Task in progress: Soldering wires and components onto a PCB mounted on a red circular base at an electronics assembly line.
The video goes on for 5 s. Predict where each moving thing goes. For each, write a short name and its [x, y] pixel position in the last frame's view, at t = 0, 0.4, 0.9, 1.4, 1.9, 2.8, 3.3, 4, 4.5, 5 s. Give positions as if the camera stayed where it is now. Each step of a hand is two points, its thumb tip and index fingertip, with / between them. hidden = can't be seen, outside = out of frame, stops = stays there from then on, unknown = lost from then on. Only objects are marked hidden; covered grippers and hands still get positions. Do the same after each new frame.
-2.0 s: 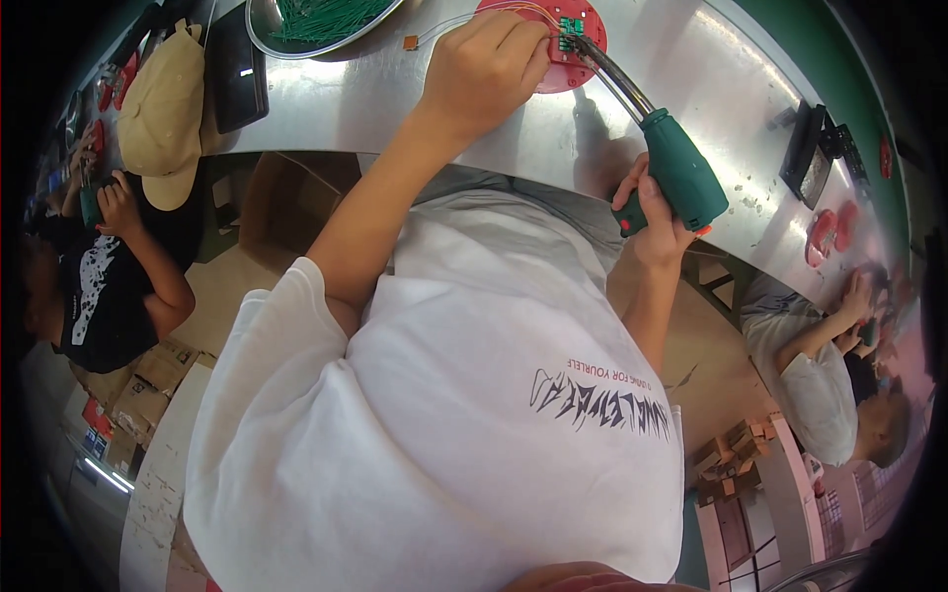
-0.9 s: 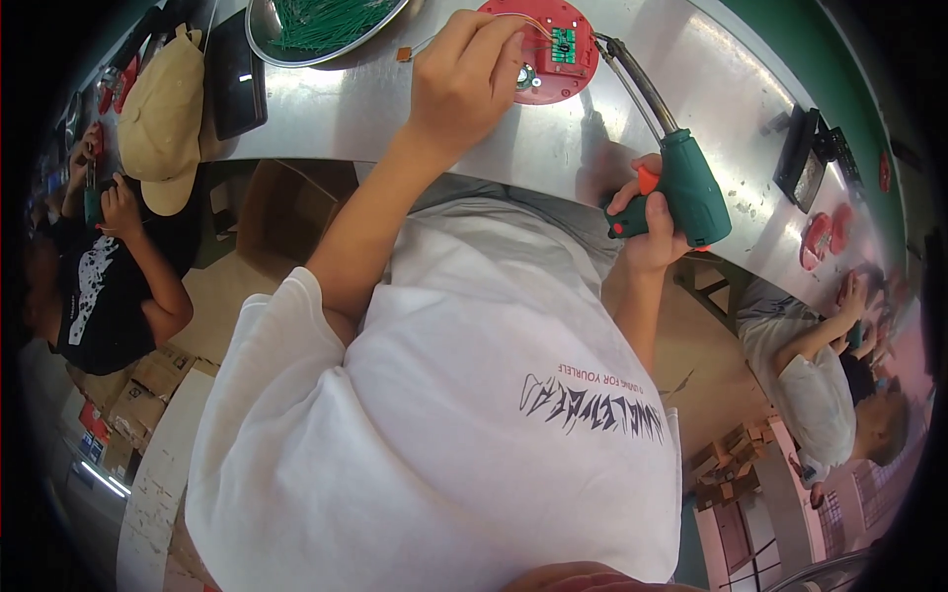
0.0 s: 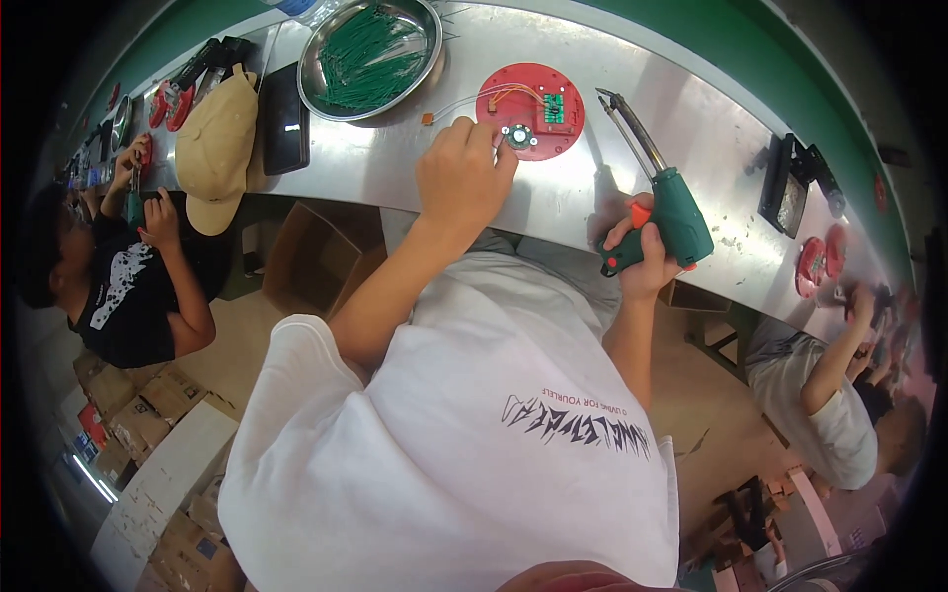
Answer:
green soldering gun: [675, 215] [672, 218] [651, 226] [650, 223] [672, 227] [749, 230] [743, 227] [749, 218] stops
red circular base with PCB: [529, 111] [529, 111] [529, 111] [529, 111] [529, 111] [564, 77] outside stops
red circular base with PCB: hidden hidden hidden hidden hidden outside outside [536, 118] stops
left hand: [504, 143]/[494, 140] [496, 125]/[494, 118] [529, 121]/[531, 115] [538, 120]/[535, 115] [540, 121]/[537, 116] [571, 116]/[590, 71] outside [524, 86]/[519, 79] [378, 41]/[374, 40] [389, 43]/[394, 37]
right hand: [649, 224]/[648, 191] [643, 228]/[646, 193] [622, 237]/[631, 200] [622, 236]/[627, 203] [640, 240]/[646, 200] [741, 231]/[719, 209] [732, 224]/[714, 205] stops

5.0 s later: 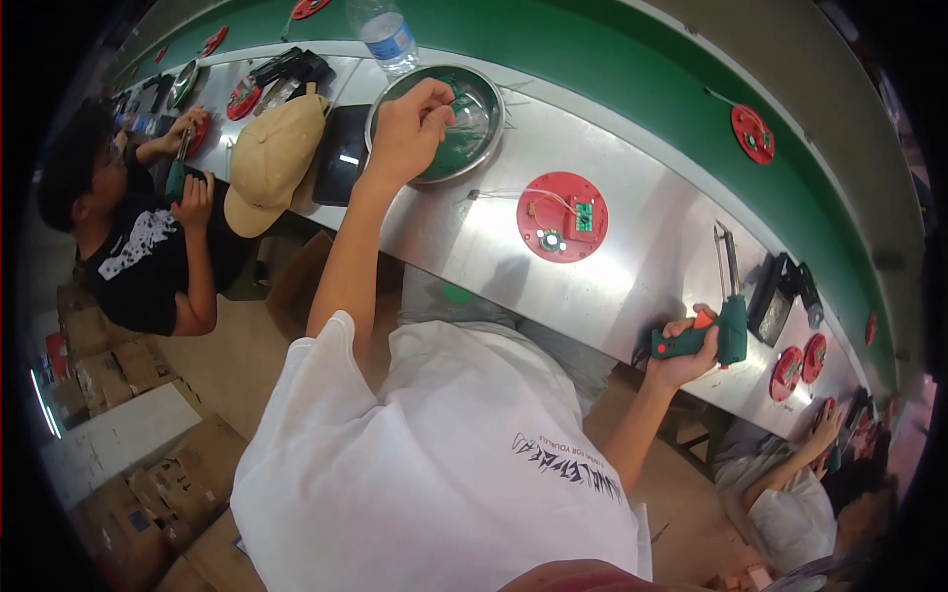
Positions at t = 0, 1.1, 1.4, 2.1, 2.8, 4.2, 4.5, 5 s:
green soldering gun: [730, 327] [655, 324] [659, 325] [672, 326] [665, 326] [663, 325] [672, 319] [703, 309]
thin green wire: [461, 104] [560, 218] stops
left hand: [451, 116]/[456, 111] [545, 228]/[545, 223] [547, 229]/[547, 224] unknown
right hand: [718, 327]/[702, 306] [627, 335]/[633, 305] [629, 339]/[634, 303] [641, 339]/[643, 307] [634, 337]/[637, 307] [633, 339]/[637, 305] [644, 335]/[643, 306] [688, 318]/[671, 294]

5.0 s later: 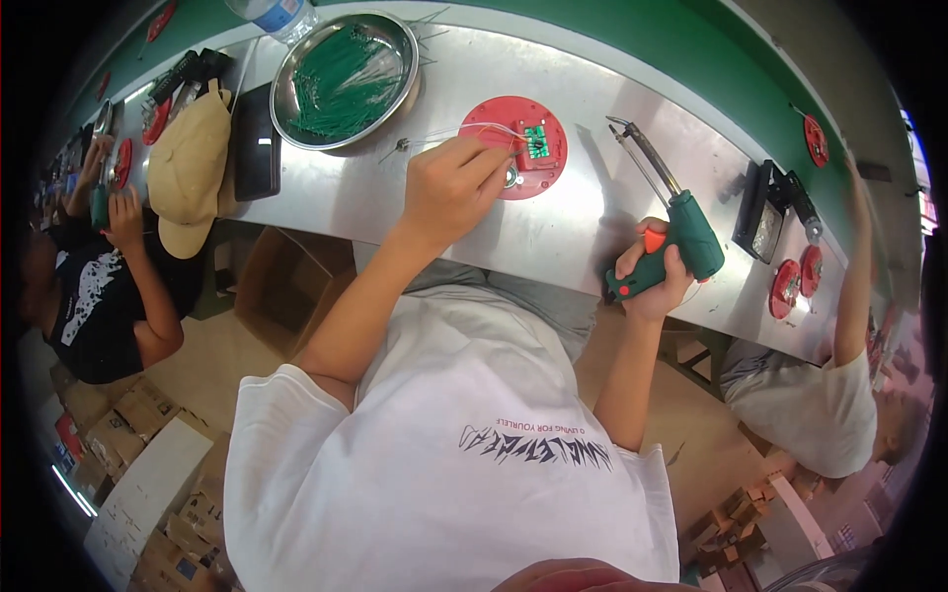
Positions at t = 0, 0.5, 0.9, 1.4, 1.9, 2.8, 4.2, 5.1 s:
green soldering gun: [692, 234] [696, 234] [703, 244] [701, 237] [706, 232] [707, 235] [649, 255] [678, 253]
red circular base with PCB: [512, 147] [502, 142] [800, 136] stops
red circular base with PCB: hidden outside outside outside [509, 151] stops
thin green wire: hidden hidden hidden hidden hidden [376, 57] [519, 153] [505, 152]
left hand: [503, 164]/[504, 158] [518, 158]/[523, 118] outside outside [517, 131]/[511, 120] [368, 53]/[368, 51] [510, 155]/[508, 149] [461, 131]/[470, 114]
right hand: [676, 246]/[653, 220] [682, 244]/[659, 220] [689, 247]/[667, 223] [685, 240]/[667, 222] [695, 234]/[671, 216] [694, 238]/[669, 219] [613, 276]/[615, 236] [652, 269]/[639, 237]

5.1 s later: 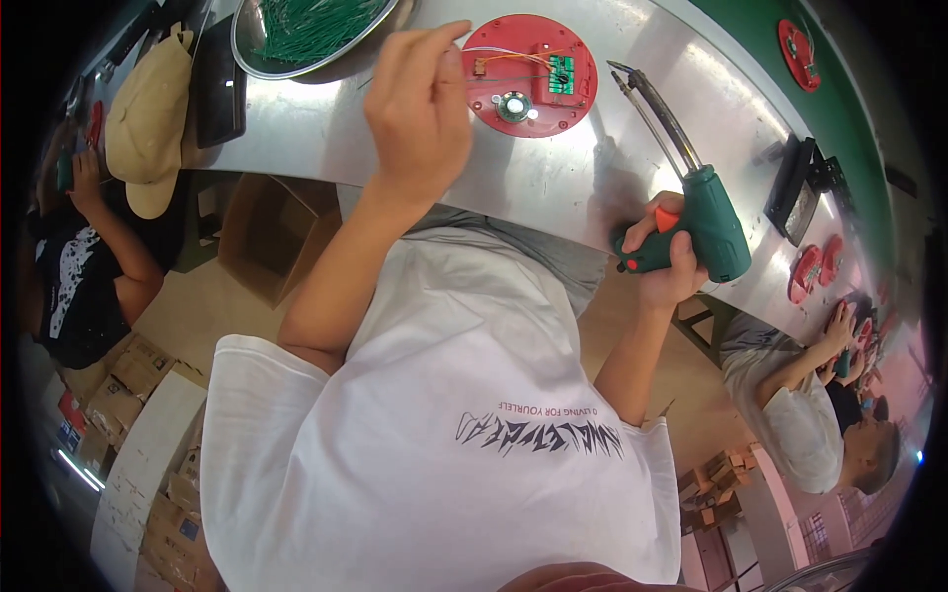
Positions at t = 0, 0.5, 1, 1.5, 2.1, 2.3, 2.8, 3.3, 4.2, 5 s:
green soldering gun: [713, 221] [678, 229] [680, 227] [686, 218] [723, 220] [725, 216] [745, 238] [743, 222] [752, 218] [743, 237]
red circular base with PCB: [529, 75] [529, 75] [529, 75] [529, 75] [529, 75] [529, 75] [576, 103] hidden hidden hidden
thin green wire: [518, 77] [539, 80] [539, 81] [542, 78] [537, 81] hidden hidden hidden hidden hidden
left hand: [462, 49]/[475, 28] [519, 89]/[523, 78] [519, 88]/[522, 81] [519, 89]/[525, 78] [515, 92]/[521, 85] [503, 74]/[505, 68] [569, 100]/[570, 78] [457, 11]/outside [329, 152]/[329, 124] unknown
right hand: [683, 235]/[669, 193] [635, 243]/[643, 192] [639, 244]/[645, 191] [646, 238]/[645, 189] [697, 231]/[684, 192] [698, 226]/[692, 186] [728, 234]/[706, 203] [734, 223]/[714, 201] [733, 206]/[718, 190] [730, 236]/[710, 207]

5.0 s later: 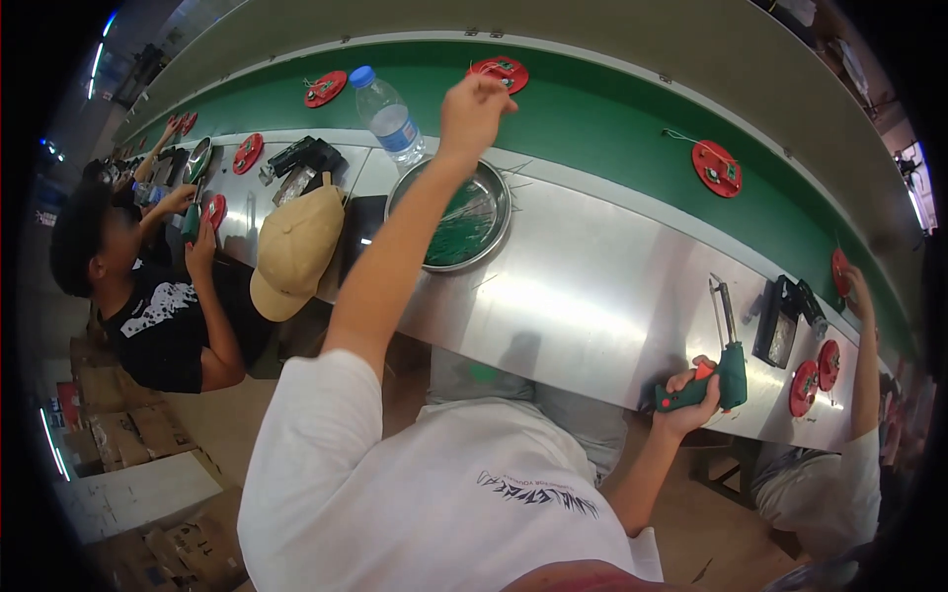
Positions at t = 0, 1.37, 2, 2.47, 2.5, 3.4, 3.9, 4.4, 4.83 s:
red circular base with PCB: [499, 75] [619, 177] [548, 281] stops
left hand: [502, 97]/[502, 95] [610, 175]/[601, 177] [495, 219]/[492, 202] [459, 193]/[463, 184] [461, 195]/[464, 187] [478, 219]/[476, 216] [480, 217]/[475, 216] [466, 215]/[465, 210] [472, 215]/[467, 213]

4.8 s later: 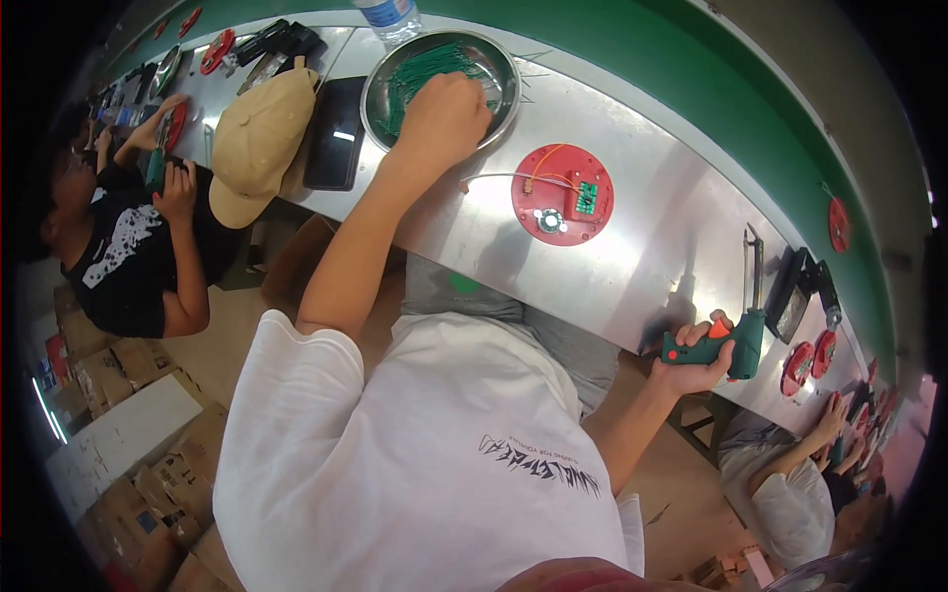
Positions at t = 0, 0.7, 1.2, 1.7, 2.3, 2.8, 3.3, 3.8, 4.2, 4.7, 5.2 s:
green soldering gun: [745, 342] [658, 323] [663, 315] [675, 322] [662, 321] [678, 326] [718, 317] [731, 363] [733, 358] [736, 345] [735, 338]
red circular base with PCB: [563, 194] [563, 194] [563, 194] [563, 194] [563, 194] [563, 194] [563, 194] [691, 163] [784, 116] stops
red circular base with PCB: outside outside outside outside outside outside outside outside [652, 66] [578, 202] [575, 195]
thin green wire: [490, 104] [575, 197] [577, 196] [577, 195] [581, 193] [583, 196] hidden hidden hidden hidden hidden
left hand: [478, 105]/[473, 103] [562, 198]/[566, 191] [565, 199]/[567, 192] [563, 199]/[565, 194] [561, 203]/[574, 191] [561, 206]/[574, 195] [559, 204]/[570, 196] [664, 182]/[697, 147] [655, 61]/[650, 53] [556, 173]/[569, 165] [472, 82]/[470, 77]
right hand: [732, 342]/[722, 317] [631, 329]/[641, 298] [629, 329]/[637, 296] [644, 331]/[656, 290] [627, 330]/[642, 294] [642, 332]/[651, 295] [699, 324]/[688, 295] [719, 356]/[707, 325] [724, 347]/[711, 316] [728, 338]/[712, 310] [724, 333]/[709, 306]

